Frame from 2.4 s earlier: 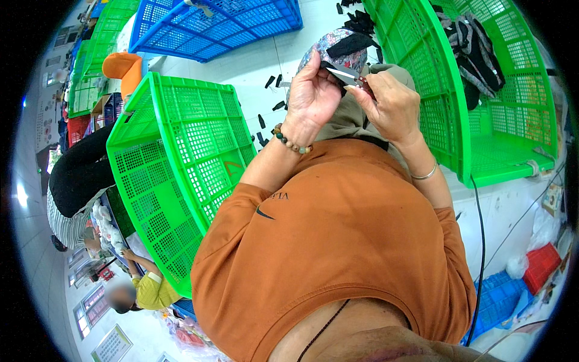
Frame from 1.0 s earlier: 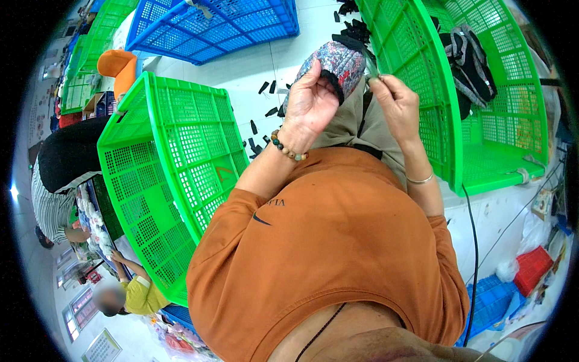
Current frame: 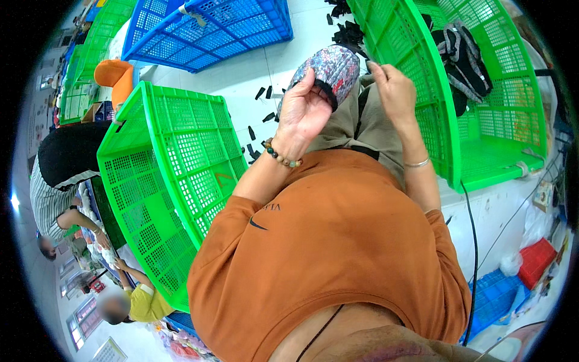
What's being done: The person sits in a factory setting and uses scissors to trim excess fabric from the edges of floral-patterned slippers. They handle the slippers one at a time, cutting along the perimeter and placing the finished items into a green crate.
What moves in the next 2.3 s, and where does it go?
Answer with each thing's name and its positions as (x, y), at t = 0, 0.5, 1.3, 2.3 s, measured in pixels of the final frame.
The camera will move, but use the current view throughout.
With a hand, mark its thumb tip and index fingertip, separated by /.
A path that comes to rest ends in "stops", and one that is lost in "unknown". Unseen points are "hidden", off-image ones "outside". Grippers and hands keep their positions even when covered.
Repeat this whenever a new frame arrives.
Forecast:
floral slipper with black lining: (327, 72) (318, 83) (344, 95) (342, 69)
metal scissors: (368, 62) (383, 80) (357, 85) (361, 74)
left hand: (309, 66)/(324, 61) (341, 100)/(343, 85) (357, 135)/(365, 126) (352, 125)/(356, 113)
right hand: (373, 69)/(380, 70) (391, 81)/(389, 86) (360, 100)/(353, 95) (350, 98)/(355, 65)

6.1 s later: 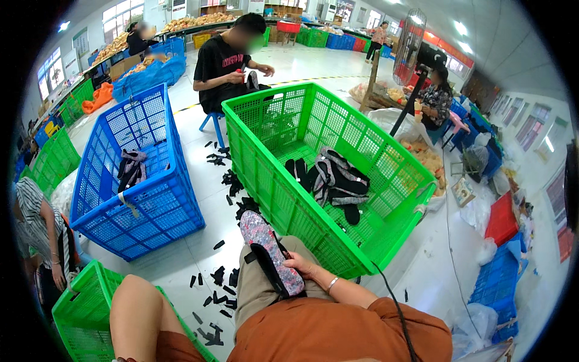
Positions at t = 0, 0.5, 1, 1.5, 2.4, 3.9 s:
floral slipper with black lining: (271, 253) (267, 254) (271, 253) (277, 247) stops
right hand: (284, 264)/(273, 256) (283, 263)/(276, 256) (286, 263)/(275, 257) (290, 255)/(279, 254) stops

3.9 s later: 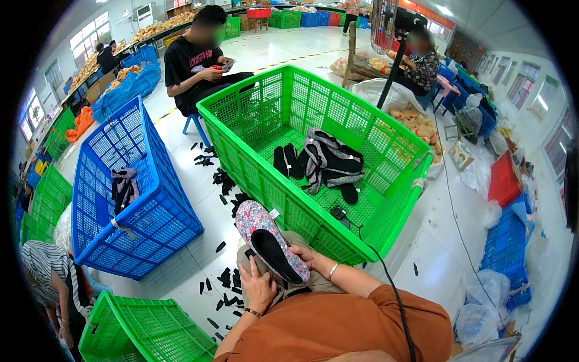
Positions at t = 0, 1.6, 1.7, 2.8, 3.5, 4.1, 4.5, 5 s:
left hand: (273, 282)/(269, 277) (272, 280)/(269, 272) (272, 280)/(269, 272) (301, 129)/(294, 85) (309, 136)/(309, 95) (326, 104)/(319, 68) (262, 197)/(263, 183) (264, 277)/(256, 261)

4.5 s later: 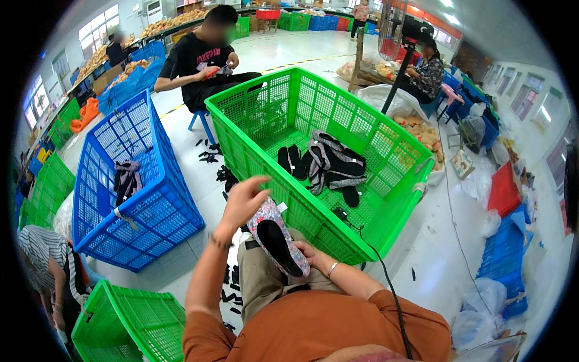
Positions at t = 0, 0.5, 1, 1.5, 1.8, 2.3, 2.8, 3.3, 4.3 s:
left hand: (266, 192)/(267, 179) (264, 273)/(256, 257) (263, 270)/(258, 254) (264, 270)/(258, 255) (264, 270)/(259, 255) (263, 271)/(258, 255) (263, 270)/(258, 255) (245, 257)/(244, 253) (283, 122)/(277, 83)

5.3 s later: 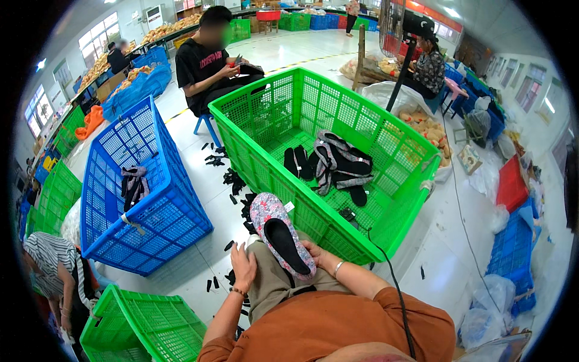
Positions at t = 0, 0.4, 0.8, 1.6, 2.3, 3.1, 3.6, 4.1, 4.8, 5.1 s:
left hand: (251, 253)/(243, 244) (271, 266)/(259, 247) (271, 266)/(258, 247) unknown

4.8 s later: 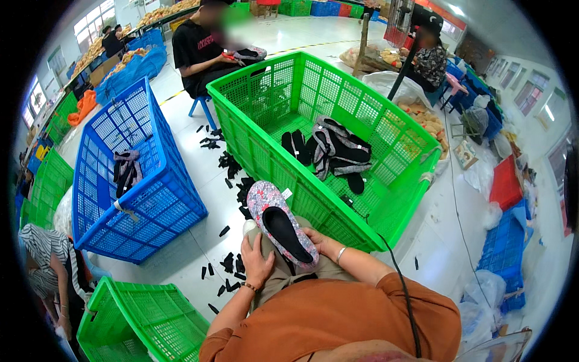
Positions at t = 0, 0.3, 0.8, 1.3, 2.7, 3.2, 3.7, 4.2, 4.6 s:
left hand: (271, 253)/(259, 235) (270, 254)/(258, 236) (270, 254)/(258, 236) (252, 235)/(256, 238) (269, 226)/(263, 227) stops

